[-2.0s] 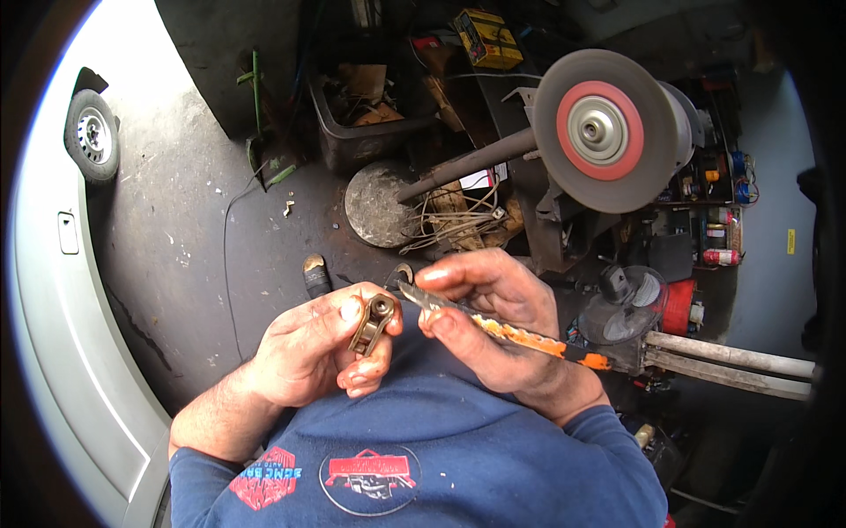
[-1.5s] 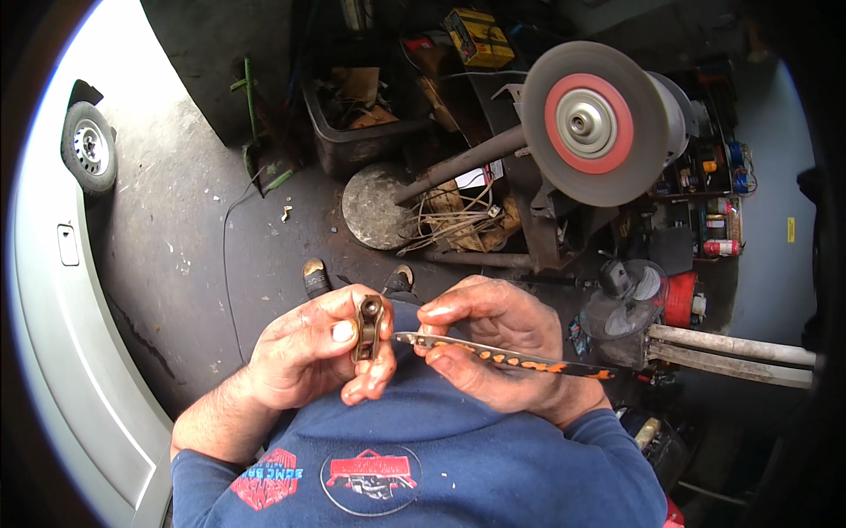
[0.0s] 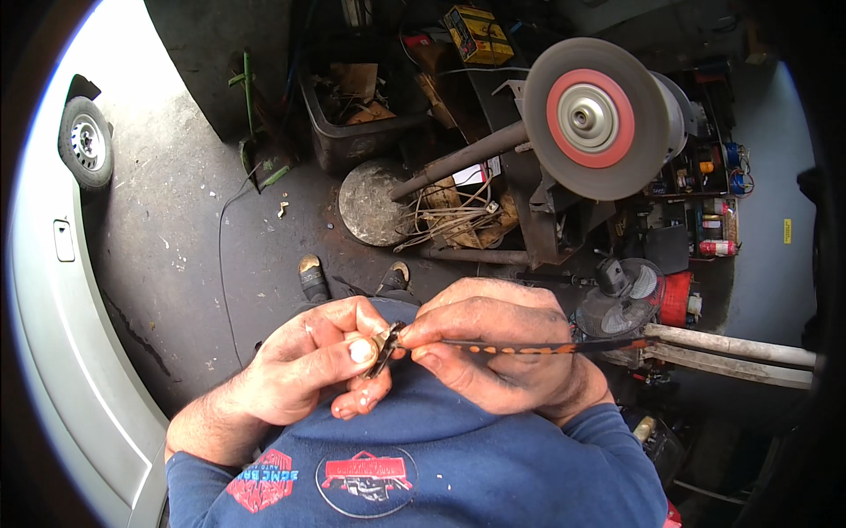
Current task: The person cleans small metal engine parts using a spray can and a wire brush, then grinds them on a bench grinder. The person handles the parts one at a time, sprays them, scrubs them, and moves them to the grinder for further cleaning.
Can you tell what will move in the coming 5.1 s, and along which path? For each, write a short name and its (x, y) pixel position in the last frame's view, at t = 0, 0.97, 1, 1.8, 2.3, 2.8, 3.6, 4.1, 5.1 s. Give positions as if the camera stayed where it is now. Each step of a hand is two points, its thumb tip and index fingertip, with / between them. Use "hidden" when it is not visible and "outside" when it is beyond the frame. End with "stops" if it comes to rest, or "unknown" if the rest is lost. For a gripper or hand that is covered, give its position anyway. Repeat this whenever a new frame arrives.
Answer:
small metal rocker arm: (385, 350) (372, 357) (372, 356) (370, 323) (369, 312) (374, 309) (376, 317) (380, 337) (388, 340)
orange and black hacksaw blade: (524, 348) (528, 351) (527, 348) (523, 302) (517, 285) (527, 267) (546, 286) (544, 296) (556, 322)
left hand: (363, 336)/(384, 345) (342, 331)/(387, 357) (342, 331)/(386, 356) (335, 300)/(387, 322) (332, 290)/(384, 313) (339, 288)/(391, 312) (345, 286)/(397, 321) (346, 310)/(397, 342) (356, 320)/(408, 349)
right hand: (423, 347)/(413, 329) (416, 350)/(405, 323) (415, 347)/(405, 321) (413, 305)/(404, 279) (412, 290)/(402, 268) (419, 289)/(409, 262) (429, 314)/(417, 284) (431, 329)/(419, 305) (434, 338)/(427, 315)

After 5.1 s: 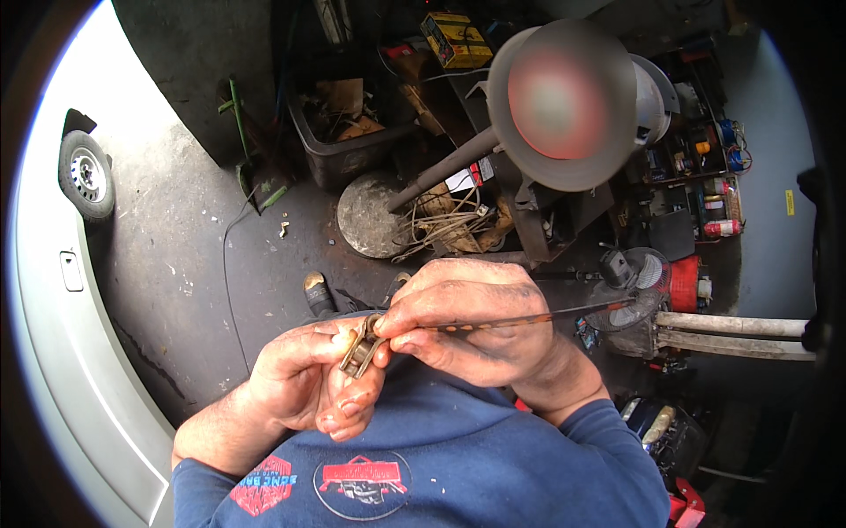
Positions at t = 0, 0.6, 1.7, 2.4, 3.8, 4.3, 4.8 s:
small metal rocker arm: (362, 347) (367, 338) (519, 237) (511, 195) (525, 221) (533, 197) (537, 197)
orange and black hacksaw blade: (513, 321) (526, 322) (572, 216) stops
left hand: (331, 329)/(382, 355) (337, 327)/(376, 333) (505, 239)/(508, 227) (508, 195)/(507, 203) (511, 225)/(507, 204) (507, 190)/(516, 202) (517, 187)/(522, 195)
right hand: (400, 343)/(389, 321) (426, 332)/(418, 316) (532, 273)/(540, 226) (524, 202)/(514, 198) (538, 245)/(531, 216) (539, 205)/(549, 207) (539, 201)/(550, 206)

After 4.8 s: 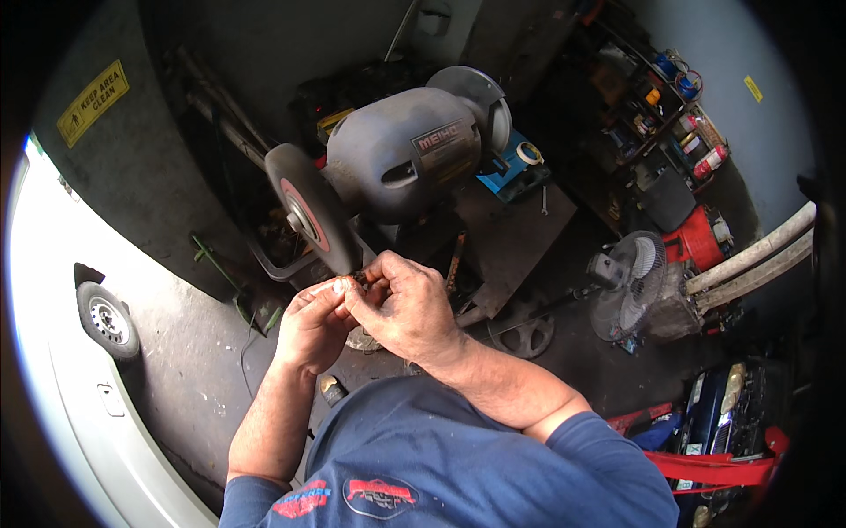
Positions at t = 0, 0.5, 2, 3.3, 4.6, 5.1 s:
small metal rocker arm: (358, 281) (360, 333) (343, 287) (364, 311) (371, 308) (352, 286)
left hand: (338, 281)/(358, 282) (347, 340)/(358, 323) (332, 294)/(336, 292) (349, 319)/(351, 308) (356, 317)/(357, 303) (339, 300)/(337, 292)
right hand: (347, 288)/(368, 285) (364, 342)/(370, 320) (354, 284)/(344, 313) (364, 328)/(364, 308) (370, 330)/(366, 289) (351, 299)/(343, 308)

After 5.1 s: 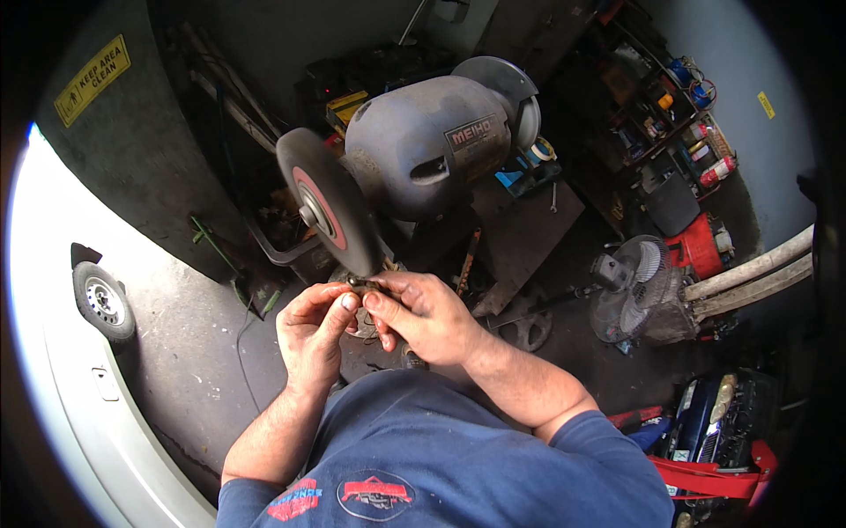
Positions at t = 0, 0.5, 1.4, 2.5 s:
small metal rocker arm: (366, 284) (357, 277) (365, 389) hidden
left hand: (352, 299)/(349, 289) (353, 282)/(348, 279) (347, 390)/(352, 388) unknown
right hand: (366, 298)/(355, 306) (366, 280)/(359, 300) (416, 275)/(434, 214) (357, 494)/(345, 479)

